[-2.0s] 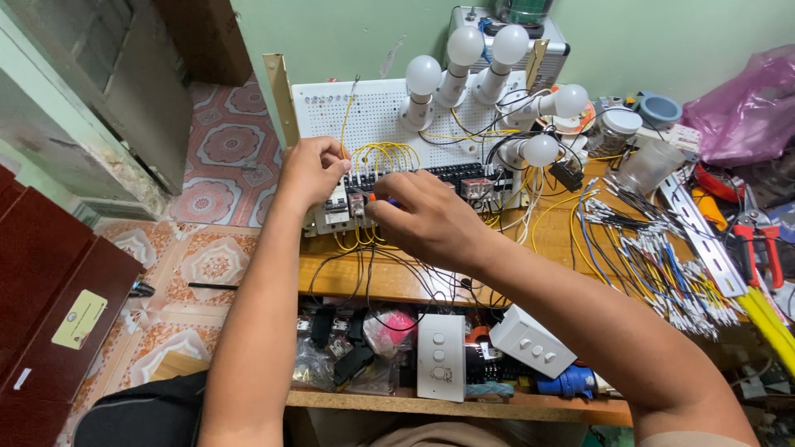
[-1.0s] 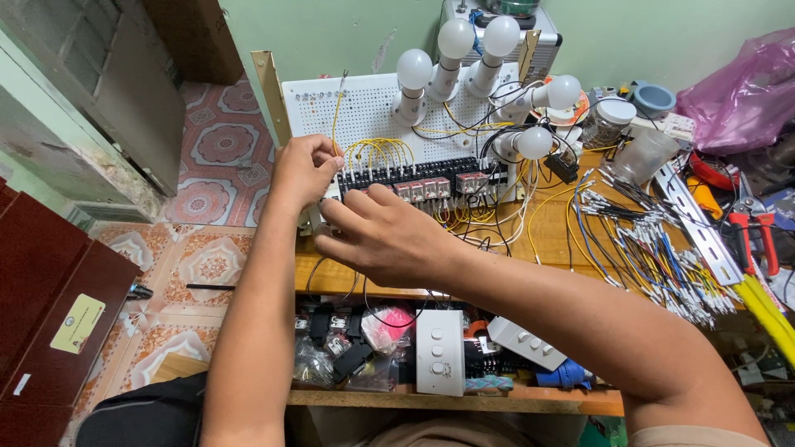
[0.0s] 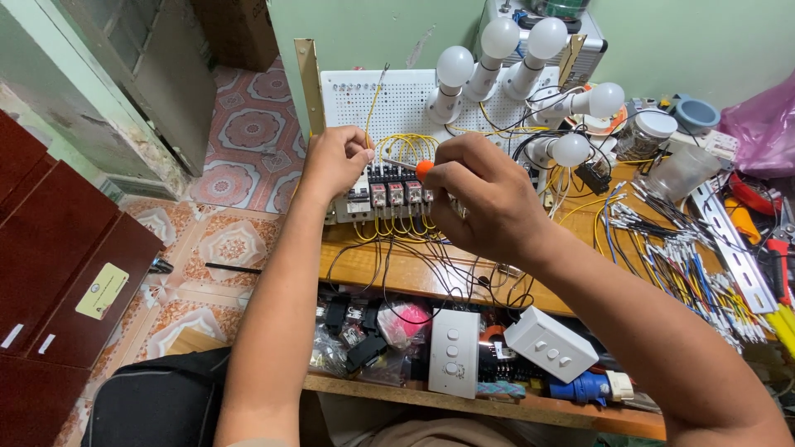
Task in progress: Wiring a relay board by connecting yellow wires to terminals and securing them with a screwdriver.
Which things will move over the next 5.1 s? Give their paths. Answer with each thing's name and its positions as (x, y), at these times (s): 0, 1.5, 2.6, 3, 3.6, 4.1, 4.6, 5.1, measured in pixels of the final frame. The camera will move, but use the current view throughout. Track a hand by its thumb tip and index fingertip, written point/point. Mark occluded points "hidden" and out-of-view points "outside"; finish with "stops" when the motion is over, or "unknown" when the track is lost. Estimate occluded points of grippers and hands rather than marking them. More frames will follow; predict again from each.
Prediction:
orange and blue screwdriver: (424, 170) (418, 188) (408, 190) (398, 193) hidden hidden hidden (540, 196)
left hand: (369, 154)/(372, 152) (373, 159)/(375, 153) (367, 162)/(372, 151) (369, 162)/(372, 151) (369, 160)/(372, 150) (369, 159)/(372, 150) (369, 160)/(374, 149) (386, 117)/(391, 108)
right hand: (446, 184)/(431, 187) (431, 201)/(424, 206) (419, 205)/(410, 210) (407, 212)/(402, 215) (383, 215)/(369, 204) (372, 221)/(370, 204) (375, 221)/(374, 210) (568, 195)/(581, 188)

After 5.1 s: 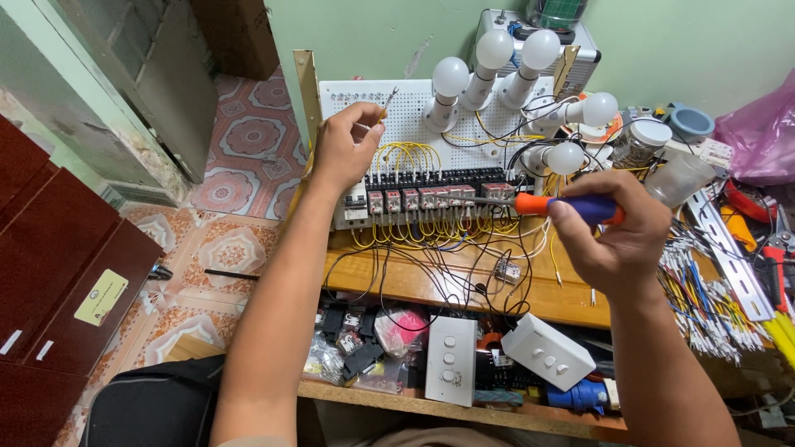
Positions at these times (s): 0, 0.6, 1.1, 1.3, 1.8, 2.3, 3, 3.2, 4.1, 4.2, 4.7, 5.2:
orange and blue screwdriver: (530, 204) (558, 244) (552, 246) (547, 247) (541, 251) (538, 251) (473, 200) (466, 196) (430, 199) (429, 197) (420, 198) (422, 195)
short yellow wire: (374, 123) (394, 139) (400, 141) stops
left hand: (381, 126)/(386, 117) (390, 133)/(406, 130) (411, 142)/(411, 150) (415, 149)/(411, 152) (408, 160)/(404, 155) (406, 161)/(406, 153) (407, 160)/(415, 149) (408, 161)/(416, 147) (408, 164)/(417, 147) (408, 162)/(415, 147) (412, 163)/(415, 147) (410, 164)/(410, 151)
right hand: (558, 203)/(570, 196) (588, 243)/(591, 241) (577, 240)/(583, 239) (573, 241)/(578, 240) (565, 244)/(572, 241) (561, 246)/(569, 243) (478, 209)/(489, 201) (475, 204)/(482, 196) (421, 220)/(425, 208) (423, 217)/(424, 206) (425, 224)/(414, 201) (425, 214)/(414, 202)

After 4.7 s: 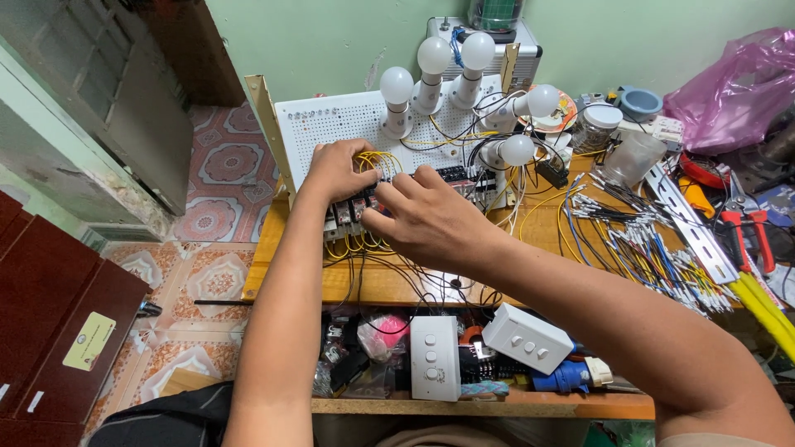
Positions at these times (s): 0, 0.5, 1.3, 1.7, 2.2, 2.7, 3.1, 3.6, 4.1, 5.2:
orange and blue screwdriver: (380, 205) (381, 202) (386, 210) (380, 212) (392, 203) (396, 198) (398, 195) (399, 197) (399, 196) (398, 208)
left hand: (377, 173)/(378, 157) (375, 174)/(374, 161) (378, 175)/(378, 156) (377, 174)/(379, 156) (378, 171)/(378, 154) (376, 170)/(378, 155) (377, 169)/(380, 155) (378, 173)/(381, 156) (374, 175)/(380, 157) (358, 164)/(372, 149)
right hand: (388, 230)/(374, 209) (386, 220)/(374, 210) (398, 229)/(380, 214) (394, 227)/(377, 221) (400, 220)/(387, 212) (407, 213)/(397, 208) (411, 211)/(399, 206) (413, 211)/(400, 208) (412, 212)/(400, 207) (413, 222)/(407, 223)

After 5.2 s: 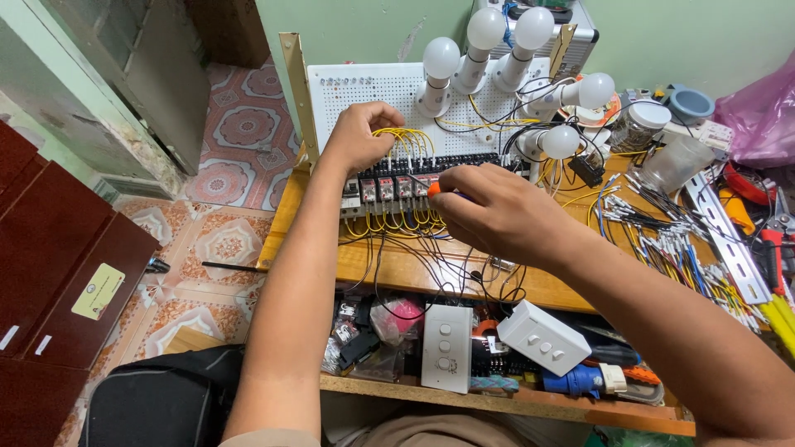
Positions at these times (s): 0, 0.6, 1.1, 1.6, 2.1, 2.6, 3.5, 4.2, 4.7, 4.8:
orange and blue screwdriver: (434, 190) (549, 187) (555, 198) (554, 200) (553, 201) (524, 194) (436, 178) (426, 182) (432, 180) (434, 177)
left hand: (388, 138)/(405, 124) (413, 139)/(407, 132) (408, 140)/(409, 131) (407, 143)/(410, 131) (403, 147)/(409, 131) (400, 148)/(408, 129) (406, 149)/(412, 129) stops
right hand: (447, 207)/(441, 207) (571, 191)/(584, 190) (573, 196)/(585, 195) (573, 198)/(585, 196) (572, 199)/(585, 199) (540, 198)/(559, 196) (436, 191)/(435, 190) (417, 199)/(408, 191) stops

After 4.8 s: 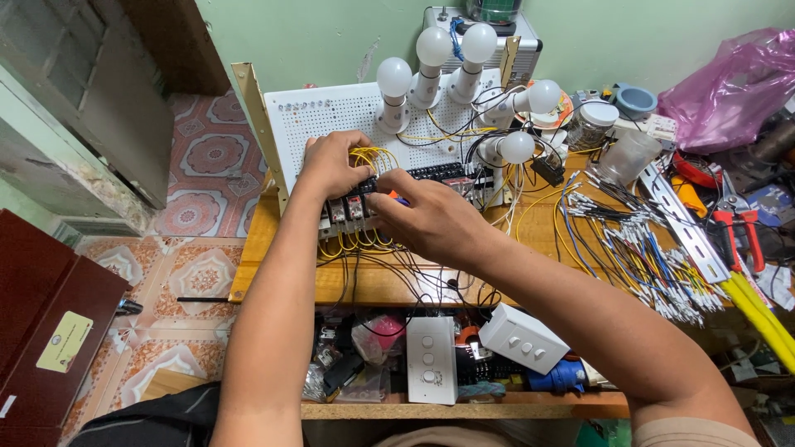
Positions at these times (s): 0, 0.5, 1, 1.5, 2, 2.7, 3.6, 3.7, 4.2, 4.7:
orange and blue screwdriver: (394, 195) (396, 195) (395, 182) (401, 177) (402, 183) (395, 189) (387, 194) stops
right hand: (381, 217)/(374, 208) (381, 213)/(376, 207) (396, 194)/(387, 197) (412, 185)/(406, 188) (411, 190)/(409, 194) (400, 198)/(394, 201) (387, 214)/(375, 198) (387, 216)/(375, 200) (383, 211)/(378, 194) (385, 209)/(395, 208)

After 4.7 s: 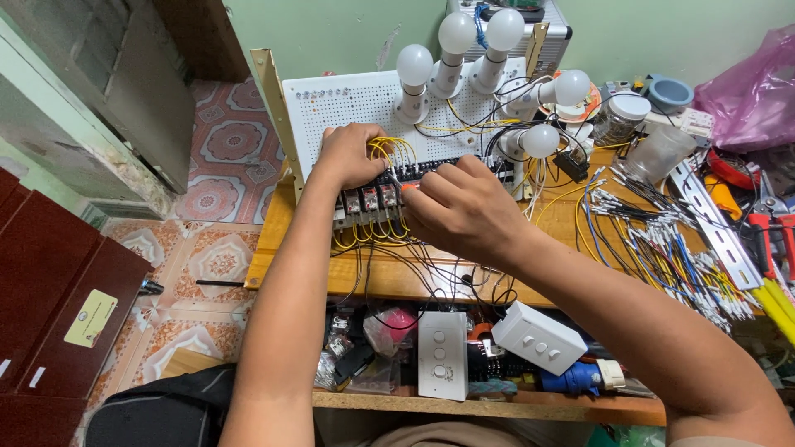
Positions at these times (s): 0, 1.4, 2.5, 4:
orange and blue screwdriver: (406, 186) (469, 198) (435, 192) (410, 205)
right hand: (406, 201)/(416, 201) (478, 207)/(485, 194) (436, 201)/(445, 191) (409, 227)/(395, 217)

